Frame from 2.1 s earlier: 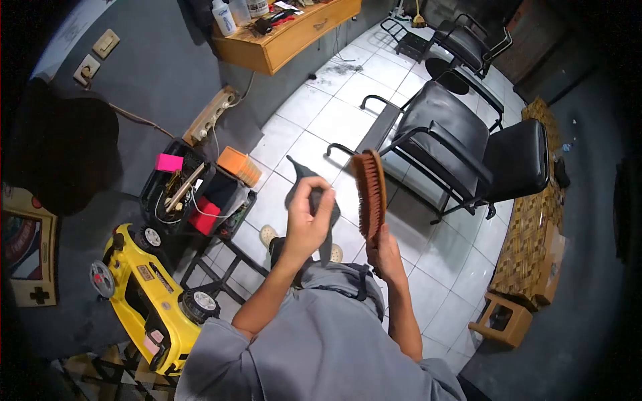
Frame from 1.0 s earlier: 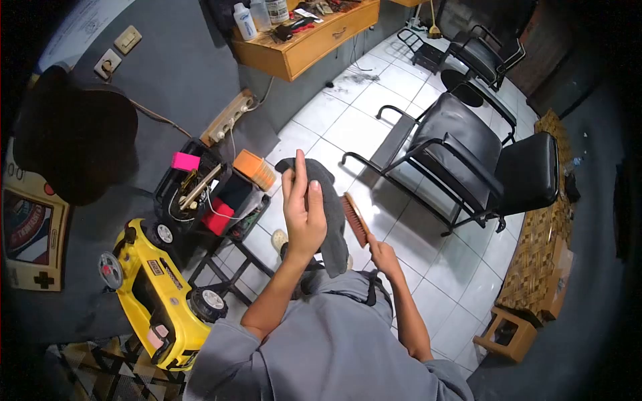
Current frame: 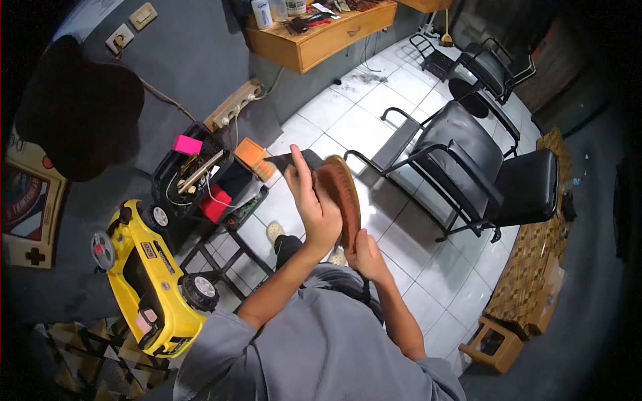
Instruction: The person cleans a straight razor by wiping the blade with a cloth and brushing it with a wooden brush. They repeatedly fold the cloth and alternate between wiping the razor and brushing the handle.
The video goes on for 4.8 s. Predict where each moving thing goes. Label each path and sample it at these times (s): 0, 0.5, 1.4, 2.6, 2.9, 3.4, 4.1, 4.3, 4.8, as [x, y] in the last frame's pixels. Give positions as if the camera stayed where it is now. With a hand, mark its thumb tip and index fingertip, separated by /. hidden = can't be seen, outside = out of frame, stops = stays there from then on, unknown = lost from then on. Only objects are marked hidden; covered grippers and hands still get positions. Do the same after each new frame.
dark gray cloth: [304, 165] [307, 201] [350, 239] [316, 195] [294, 153] [245, 125] [225, 120] [250, 152] [245, 131]
wooden brush: [343, 203] [376, 194] [365, 214] [351, 162] [348, 174] [317, 144] [281, 170] [283, 157] [298, 113]
left hand: [321, 175]/[295, 147] [319, 182]/[299, 155] [352, 214]/[368, 200] [282, 178]/[283, 172] [260, 174]/[266, 165] [214, 134]/[220, 119] [196, 135]/[198, 123] [220, 177]/[228, 175] [219, 126]/[218, 118]
right hand: [363, 228]/[351, 255] [386, 221]/[370, 247] [370, 225]/[369, 243] [369, 192]/[369, 181] [347, 194]/[345, 180] [298, 142]/[295, 125] [274, 133]/[277, 125] [291, 180]/[291, 174] [272, 141]/[279, 137]

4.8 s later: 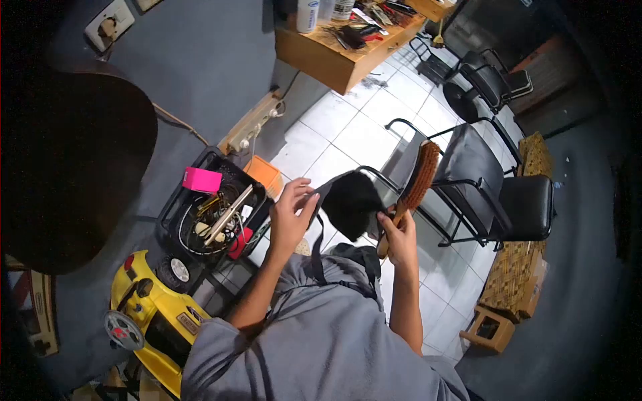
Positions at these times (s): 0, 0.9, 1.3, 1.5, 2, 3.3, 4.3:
dark gray cloth: [351, 204] [363, 202] [343, 190] [348, 195] [341, 223] [381, 223] [405, 226]
wooden brush: [413, 188] [405, 191] [403, 224] [390, 232] [373, 248] [414, 248] [476, 244]
left hand: [315, 196]/[308, 182] [345, 212]/[345, 201] [326, 199]/[327, 186] [326, 201]/[329, 190] [323, 215]/[325, 207] [386, 231]/[380, 210] [326, 226]/[339, 219]
right hand: [381, 217]/[388, 211] [401, 210]/[412, 189] [398, 233]/[393, 223] [390, 224]/[386, 215] [364, 249]/[365, 238] [386, 243]/[394, 217] [469, 218]/[469, 212]

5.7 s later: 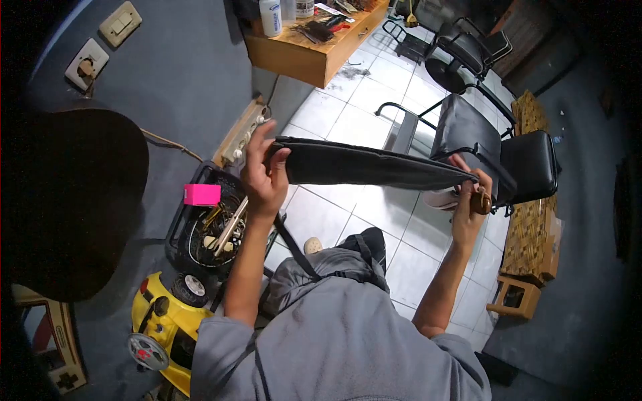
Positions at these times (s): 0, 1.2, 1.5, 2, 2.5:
dark gray cloth: [369, 166] [411, 216] [438, 215] [416, 218] [392, 201]
wooden brush: [466, 200] [503, 217] [511, 222] [494, 215] [475, 204]
left hand: [281, 148]/[269, 133] [326, 193]/[341, 192] [347, 219]/[354, 229] [367, 190]/[379, 196] [319, 170]/[325, 182]
right hand: [465, 178]/[465, 168] [485, 195]/[483, 188] [489, 201]/[488, 191] [468, 195]/[465, 188] [464, 181]/[464, 180]

